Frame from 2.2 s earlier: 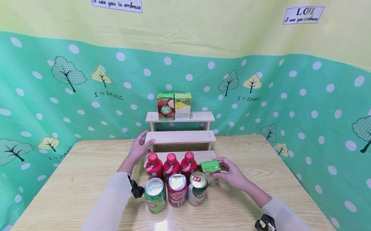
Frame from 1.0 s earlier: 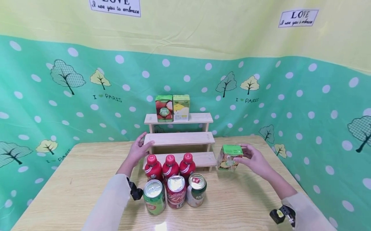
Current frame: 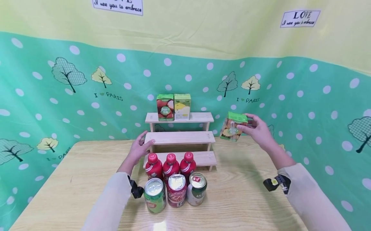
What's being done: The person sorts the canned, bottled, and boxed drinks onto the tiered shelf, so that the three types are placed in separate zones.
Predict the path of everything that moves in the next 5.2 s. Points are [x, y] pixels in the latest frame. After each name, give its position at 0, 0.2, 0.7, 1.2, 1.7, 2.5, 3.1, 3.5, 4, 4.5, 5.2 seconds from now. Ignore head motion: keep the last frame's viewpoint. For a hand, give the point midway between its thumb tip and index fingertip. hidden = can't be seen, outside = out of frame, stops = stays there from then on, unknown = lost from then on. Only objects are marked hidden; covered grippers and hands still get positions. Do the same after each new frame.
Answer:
green mixed-fruit juice box: [234, 127] [232, 122] [228, 114] [221, 111] [216, 110] [209, 108] [203, 107] [201, 108] stops
right hand: [240, 119] [239, 114] [233, 106] [226, 104] [220, 102] [213, 99] [207, 98] [206, 99] stops

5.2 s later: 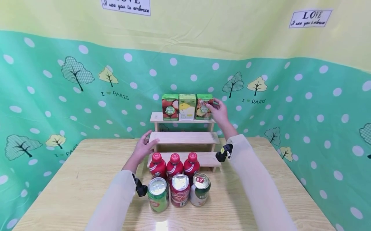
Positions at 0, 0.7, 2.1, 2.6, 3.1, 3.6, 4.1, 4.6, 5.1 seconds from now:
right hand: [209, 100] [213, 108] [215, 130] [213, 138] [204, 151] [194, 159] [189, 162] [186, 165] [185, 165]

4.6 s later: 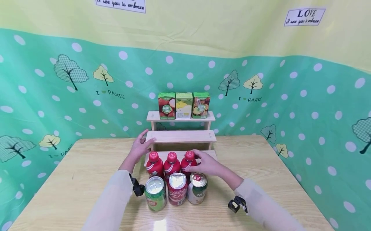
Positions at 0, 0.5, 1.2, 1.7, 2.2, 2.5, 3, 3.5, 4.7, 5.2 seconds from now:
red bottle with red cap: [189, 164] [188, 165] [192, 160] [198, 154] [199, 152] [199, 149] [198, 142] [193, 134] [173, 124] [168, 121]
right hand: [183, 164] [183, 164] [186, 160] [193, 152] [195, 148] [195, 144] [194, 137] [189, 128] [167, 116] [163, 113]

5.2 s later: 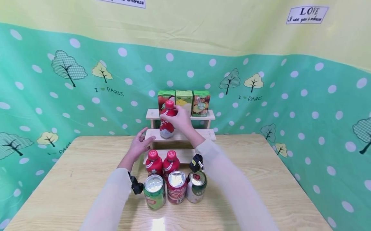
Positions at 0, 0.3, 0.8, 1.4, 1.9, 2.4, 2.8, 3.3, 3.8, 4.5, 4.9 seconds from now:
right hand: [163, 111] [160, 111] [162, 113] [166, 117] [171, 125] [172, 144] [171, 158] [166, 162] [163, 163] stops

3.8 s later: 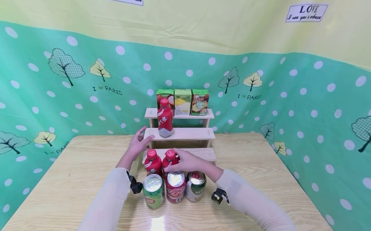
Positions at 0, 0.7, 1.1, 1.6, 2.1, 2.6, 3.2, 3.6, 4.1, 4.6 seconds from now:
red bottle with red cap: [170, 162] [170, 162] [172, 162] [176, 158] [181, 154] [186, 152] [193, 148] [196, 143] [198, 137] [198, 133]
right hand: [162, 162] [162, 165] [163, 165] [168, 157] [174, 151] [180, 146] [187, 142] [190, 137] [193, 131] [193, 128]

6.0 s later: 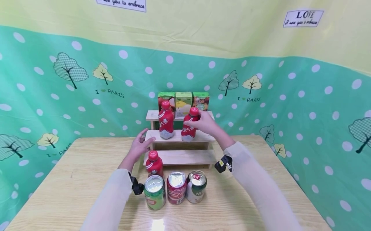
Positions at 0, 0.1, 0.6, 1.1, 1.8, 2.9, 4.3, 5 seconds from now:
red bottle with red cap: [190, 125] [189, 124] [188, 124] [185, 121] stops
right hand: [184, 119] [183, 118] [183, 118] [180, 115] [179, 114] [183, 113] [172, 139] [150, 156]

